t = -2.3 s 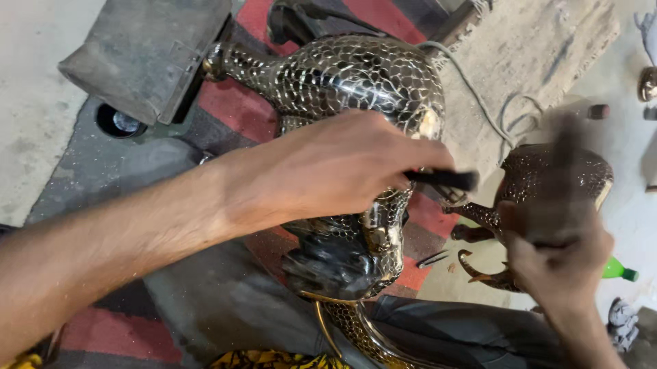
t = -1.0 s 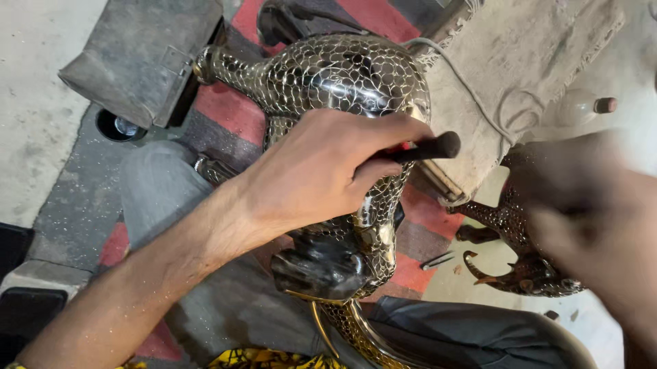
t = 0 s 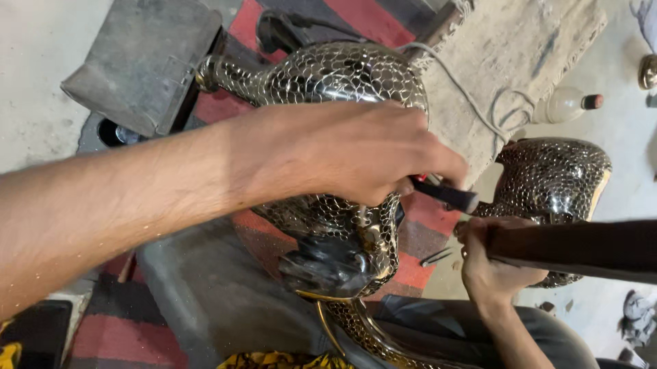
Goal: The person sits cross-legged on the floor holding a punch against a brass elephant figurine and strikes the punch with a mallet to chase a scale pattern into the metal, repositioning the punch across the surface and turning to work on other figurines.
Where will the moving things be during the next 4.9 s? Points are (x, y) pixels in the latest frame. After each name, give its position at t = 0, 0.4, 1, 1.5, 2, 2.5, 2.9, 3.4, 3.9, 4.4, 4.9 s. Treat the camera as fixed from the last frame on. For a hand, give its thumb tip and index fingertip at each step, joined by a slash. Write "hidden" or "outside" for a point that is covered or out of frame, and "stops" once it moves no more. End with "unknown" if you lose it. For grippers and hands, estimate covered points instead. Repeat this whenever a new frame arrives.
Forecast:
dark metal punch: (441, 193) (437, 218) (435, 228) (487, 188) (354, 148) (353, 141) (394, 131) (382, 127) (408, 147) (422, 158) (405, 109)
wooden stick mallet: (575, 249) (573, 271) (517, 300) (570, 194) (622, 105) (418, 78) (419, 78) (494, 66) (476, 79) (477, 139) (546, 208)
left hand: (391, 176)/(447, 182) (388, 193)/(430, 214) (404, 199)/(430, 215) (428, 173)/(489, 168) (365, 166)/(355, 135) (363, 163)/(358, 144) (381, 163)/(384, 133) (377, 161)/(380, 125) (392, 172)/(408, 135) (395, 177)/(422, 151) (395, 138)/(413, 76)
right hand: (472, 218)/(474, 225) (473, 216)/(480, 222) (473, 210)/(496, 219) (469, 217)/(478, 218) (535, 186)/(550, 163) (553, 149)/(537, 113) (532, 153)/(541, 121) (513, 137)/(536, 103) (508, 167)/(532, 128) (506, 195)/(516, 168) (490, 257)/(499, 235)

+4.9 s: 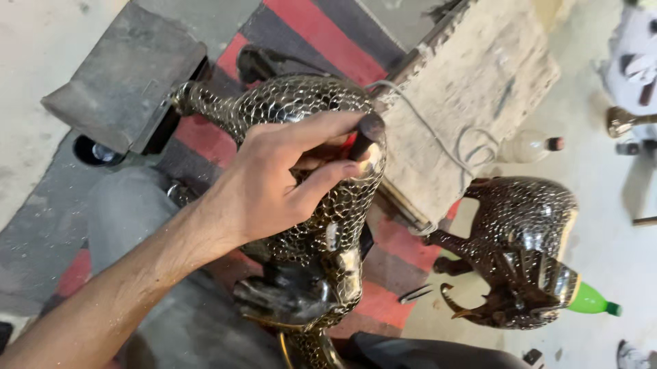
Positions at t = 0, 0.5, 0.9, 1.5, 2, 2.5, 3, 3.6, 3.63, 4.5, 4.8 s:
dark metal punch: (363, 137) (365, 144) (406, 188) (390, 197) (407, 180) (359, 160) hidden hidden hidden hidden hidden
wooden stick mallet: (509, 241) (615, 355) (580, 211) (484, 222) (491, 158) (417, 94) (313, 134) (355, 145) (355, 140) (383, 166) (415, 165)
left hand: (354, 163)/(370, 107) (358, 175)/(374, 128) (370, 185)/(422, 168) (371, 189)/(433, 193) (360, 175)/(400, 174) (350, 180)/(353, 153) (344, 182)/(322, 171) (344, 178)/(346, 162) (346, 179)/(347, 162) (356, 186)/(375, 156) (358, 185)/(377, 171)
right hand: (459, 291)/(467, 268) (469, 284)/(485, 277) (509, 258)/(536, 250) (505, 236)/(532, 221) (534, 218)/(553, 202) (520, 171)/(533, 131) (505, 171)/(484, 113) (510, 173)/(493, 130) (514, 171)/(495, 126) (500, 205)/(514, 171) (505, 202)/(501, 178)

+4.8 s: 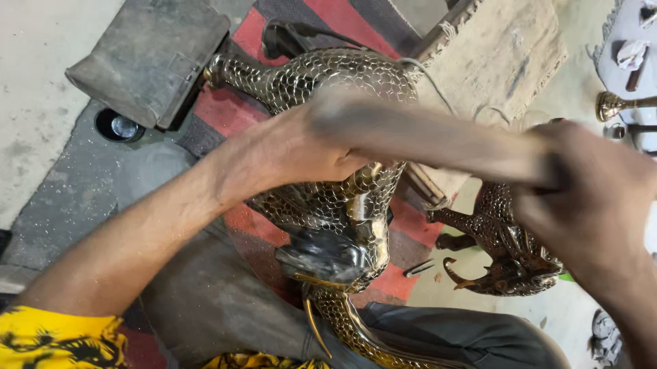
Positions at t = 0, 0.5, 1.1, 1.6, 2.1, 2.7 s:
dark metal punch: hidden (424, 160) (444, 180) (438, 203) (436, 192) (391, 137)
wooden stick mallet: (436, 141) (581, 147) (555, 192) (513, 272) (567, 228) (582, 178)
left hand: (386, 159)/(408, 145) (392, 167)/(431, 145) (403, 167)/(448, 168) (407, 164)/(429, 176) (386, 149)/(448, 166) (388, 159)/(393, 125)
right hand: (523, 175)/(521, 152) (492, 176)/(504, 168) (477, 191)/(503, 182) (463, 193)/(466, 198) (483, 183)/(512, 184) (500, 208)/(521, 191)

